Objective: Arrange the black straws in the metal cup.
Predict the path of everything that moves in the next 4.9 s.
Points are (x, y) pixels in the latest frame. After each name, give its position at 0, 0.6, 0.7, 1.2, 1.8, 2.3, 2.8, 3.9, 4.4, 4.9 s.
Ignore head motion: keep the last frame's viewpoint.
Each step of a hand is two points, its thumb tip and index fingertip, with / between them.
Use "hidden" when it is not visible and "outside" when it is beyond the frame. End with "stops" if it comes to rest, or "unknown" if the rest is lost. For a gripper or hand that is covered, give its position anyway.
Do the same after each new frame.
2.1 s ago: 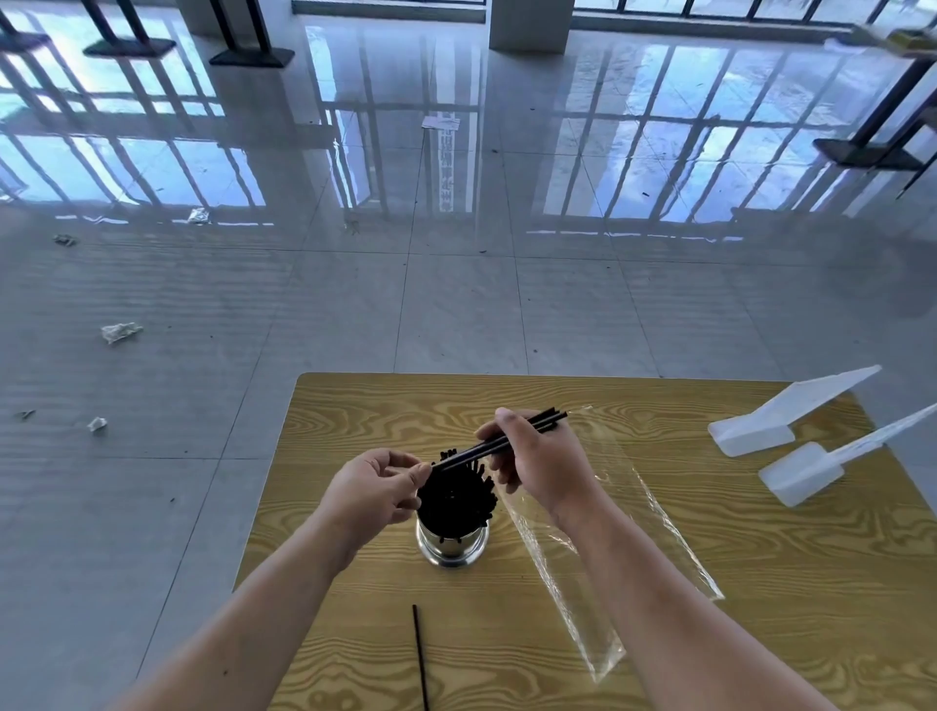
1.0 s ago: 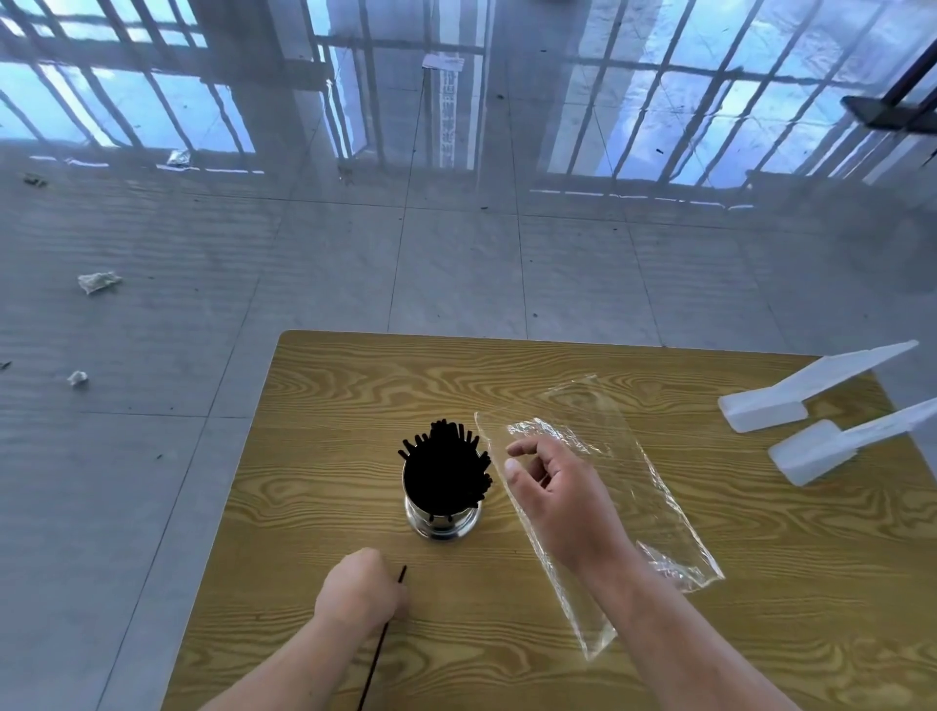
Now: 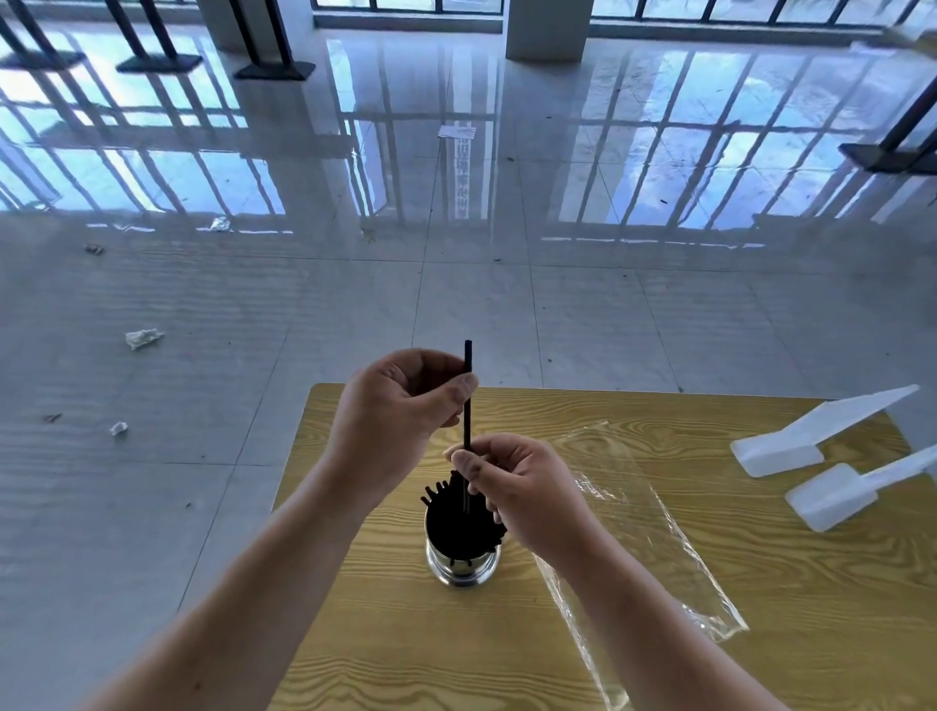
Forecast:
bunch of black straws: hidden hidden hidden hidden hidden (475, 499) (466, 484) (498, 436) (507, 474) hidden
left hand: (475, 379)/(469, 368) (466, 523)/(465, 491) (467, 528)/(461, 484) (492, 536)/(483, 515) (497, 525)/(490, 506) (483, 498)/(482, 493) (474, 486)/(473, 483) (426, 441)/(430, 437) (435, 488)/(419, 470) (457, 496)/(449, 480)
right hand: (457, 454)/(452, 463) (511, 490)/(509, 479) (504, 502)/(512, 486) (500, 524)/(486, 531) (511, 525)/(488, 522) (516, 515)/(500, 514) (509, 516)/(493, 516) (534, 405)/(506, 420) (499, 460)/(524, 493) (482, 516)/(485, 499)

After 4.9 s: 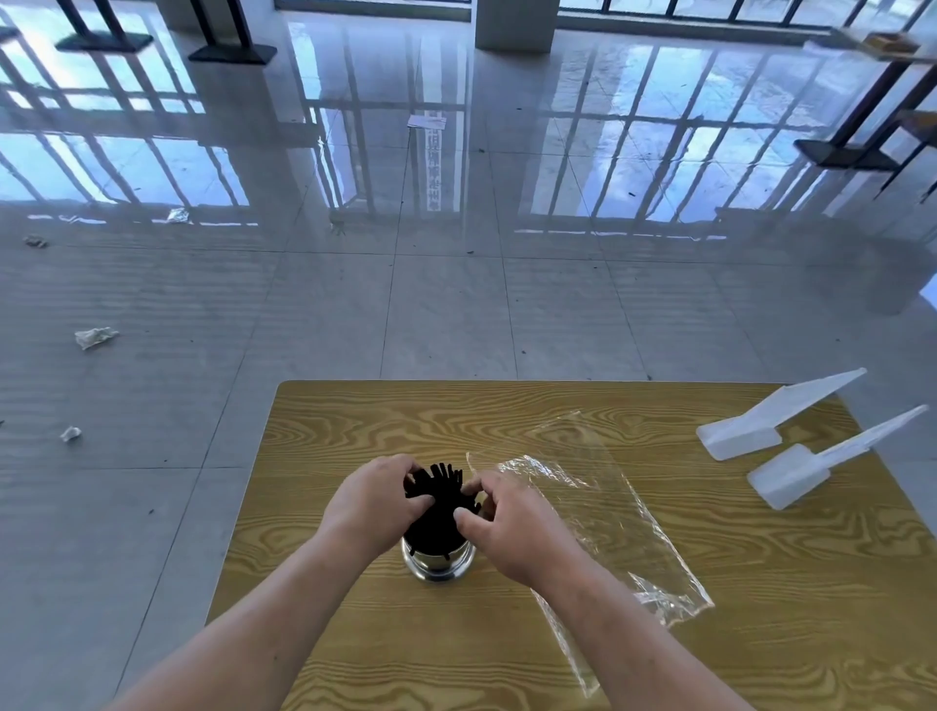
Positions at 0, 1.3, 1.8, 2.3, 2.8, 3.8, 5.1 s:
bunch of black straws: hidden (419, 374) (488, 439) hidden hidden hidden hidden
bunch of black straws: hidden hidden hidden hidden (430, 469) (425, 463) (477, 474)
left hand: (430, 492)/(422, 476) (392, 354)/(383, 358) (420, 458)/(424, 453) (420, 485)/(400, 451) (443, 479)/(436, 477) (433, 449)/(431, 451) (426, 506)/(405, 459)
right hand: (456, 511)/(459, 493) (482, 473)/(478, 489) (509, 397)/(477, 431) (443, 496)/(447, 483) (475, 509)/(476, 483) (485, 493)/(484, 482) (455, 465)/(463, 492)

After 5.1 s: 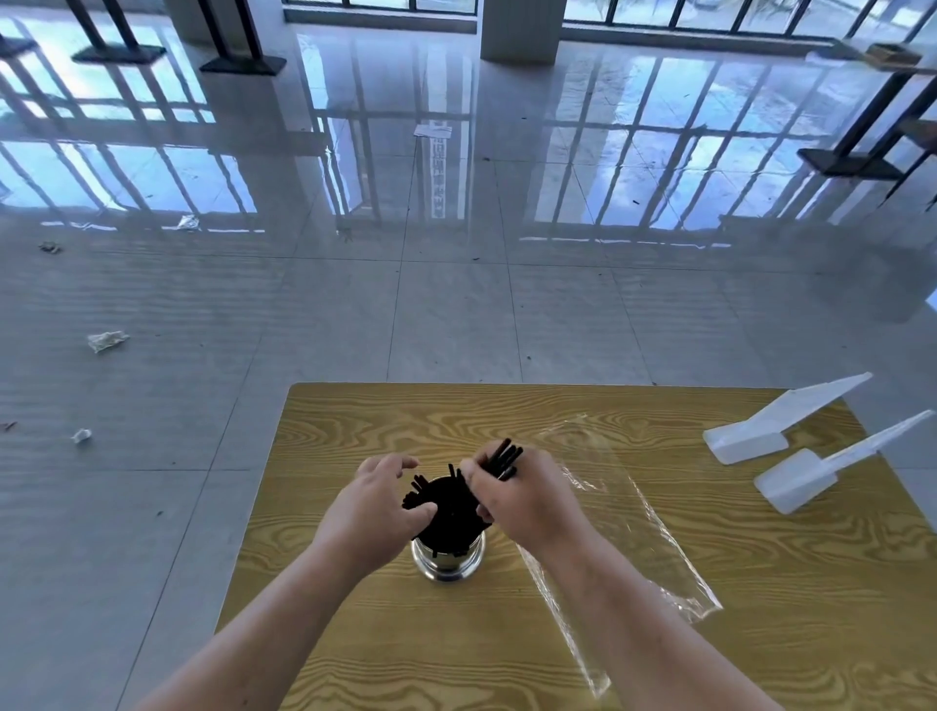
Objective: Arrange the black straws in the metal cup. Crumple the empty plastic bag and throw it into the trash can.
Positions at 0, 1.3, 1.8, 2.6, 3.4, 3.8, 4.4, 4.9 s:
left hand: (437, 504)/(417, 459) (459, 504)/(462, 497) (456, 473)/(460, 466) (458, 476)/(459, 470) (458, 494)/(458, 451) (505, 488)/(497, 436) (592, 506)/(582, 455) (629, 492)/(607, 461)
right hand: (467, 463)/(474, 490) (477, 516)/(452, 499) (472, 506)/(470, 485) (451, 497)/(444, 490) (468, 496)/(459, 491) (501, 487)/(495, 476) (605, 490)/(600, 475) (644, 488)/(641, 480)

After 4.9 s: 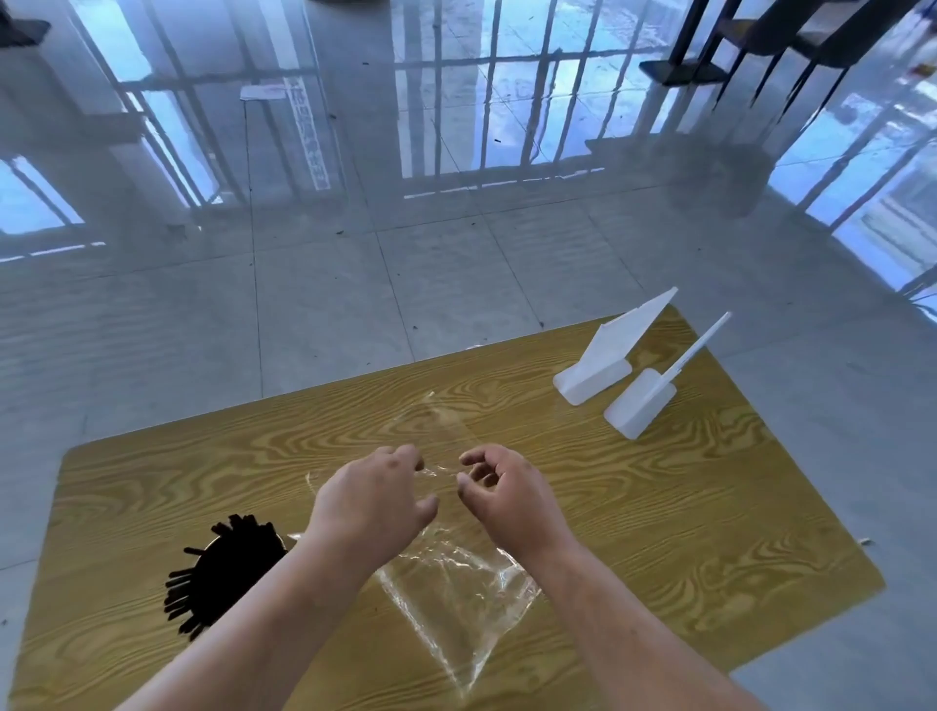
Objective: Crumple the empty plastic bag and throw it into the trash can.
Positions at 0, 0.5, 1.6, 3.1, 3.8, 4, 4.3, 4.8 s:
clear plastic bag: (444, 540) (450, 533) (523, 509) outside outside outside outside outside
left hand: (440, 487)/(420, 455) (445, 550)/(417, 482) (506, 495)/(505, 501) outside outside outside/(790, 703) outside/(690, 616) (702, 687)/(689, 597)
right hand: (459, 476)/(460, 466) (466, 513)/(472, 477) (536, 462)/(508, 469) (755, 689)/(742, 686) outside/(784, 688) outside/(768, 694) outside (739, 709)/(756, 707)

